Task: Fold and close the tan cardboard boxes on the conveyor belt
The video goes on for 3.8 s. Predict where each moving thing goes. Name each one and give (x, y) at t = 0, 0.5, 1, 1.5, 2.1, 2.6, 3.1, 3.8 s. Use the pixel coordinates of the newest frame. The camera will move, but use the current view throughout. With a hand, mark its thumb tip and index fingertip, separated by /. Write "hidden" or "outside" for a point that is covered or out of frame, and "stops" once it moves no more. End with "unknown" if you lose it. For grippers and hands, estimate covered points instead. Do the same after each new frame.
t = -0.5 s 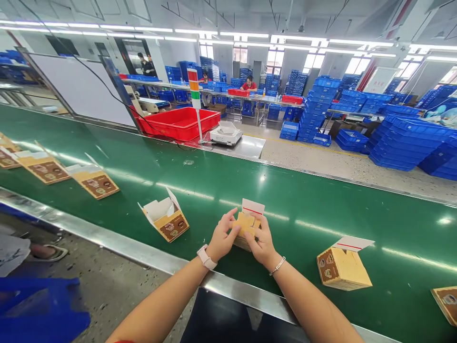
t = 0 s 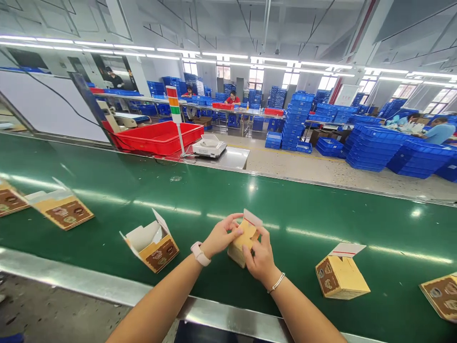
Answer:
tan cardboard box: (243, 240) (256, 249) (273, 248) (299, 251) stops
tan cardboard box: (154, 248) (154, 248) (154, 248) (154, 248) (215, 237) (212, 241) (236, 233) (258, 237)
left hand: (245, 229)/(243, 216) (257, 242)/(248, 224) (267, 240)/(260, 231) (151, 279)/(131, 278) (218, 254)/(209, 237) (205, 241)/(213, 232) (229, 235)/(226, 216) (260, 229)/(255, 219)

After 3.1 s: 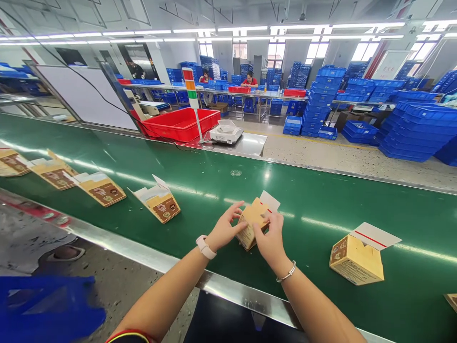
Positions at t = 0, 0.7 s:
tan cardboard box: (253, 223) (275, 227)
left hand: (246, 224)/(243, 205) (277, 221)/(272, 210)
right hand: (255, 225)/(261, 226) (277, 217)/(280, 215)

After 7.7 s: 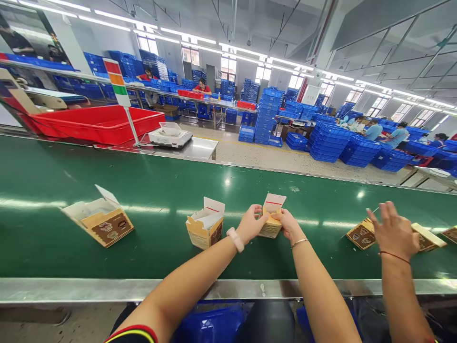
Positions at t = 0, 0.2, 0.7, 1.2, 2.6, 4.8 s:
tan cardboard box: (205, 228) (205, 228) (229, 223) (240, 227) (273, 226) (382, 256)
left hand: (266, 220)/(263, 214) (220, 246)/(221, 240) (228, 228)/(235, 221) (247, 221)/(249, 214) (137, 233)/(133, 224) unknown

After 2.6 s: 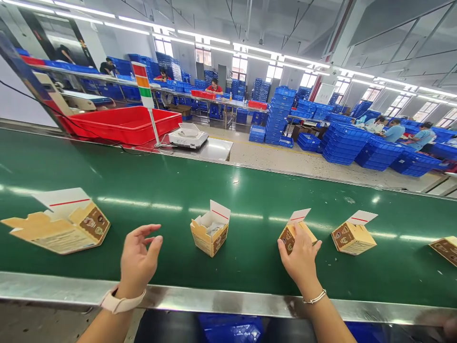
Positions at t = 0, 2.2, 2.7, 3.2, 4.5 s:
tan cardboard box: (296, 236) (431, 283) (431, 283) (431, 283) hidden
tan cardboard box: (66, 227) hidden hidden (288, 252) (325, 251)

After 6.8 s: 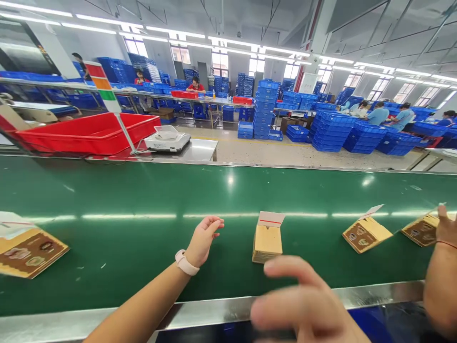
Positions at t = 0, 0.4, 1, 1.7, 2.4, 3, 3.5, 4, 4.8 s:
tan cardboard box: (29, 251) (29, 251) (29, 251) (29, 251) (29, 251) (29, 251) (29, 251) (29, 251) (219, 226)
left hand: (223, 220)/(219, 221) (212, 226)/(207, 230) (212, 229)/(207, 234) (214, 229)/(210, 233) (215, 228)/(210, 232) (215, 229)/(211, 233) (223, 236)/(219, 239) (163, 272)/(148, 272) (222, 233)/(222, 228)

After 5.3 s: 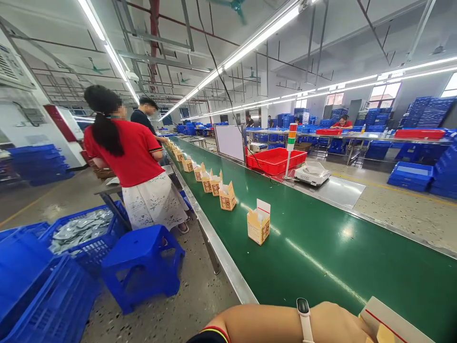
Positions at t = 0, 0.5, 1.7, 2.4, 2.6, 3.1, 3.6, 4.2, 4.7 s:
tan cardboard box: (258, 226) (258, 226) (258, 226) (258, 226) (258, 226) (258, 226) (258, 226) (363, 342) outside

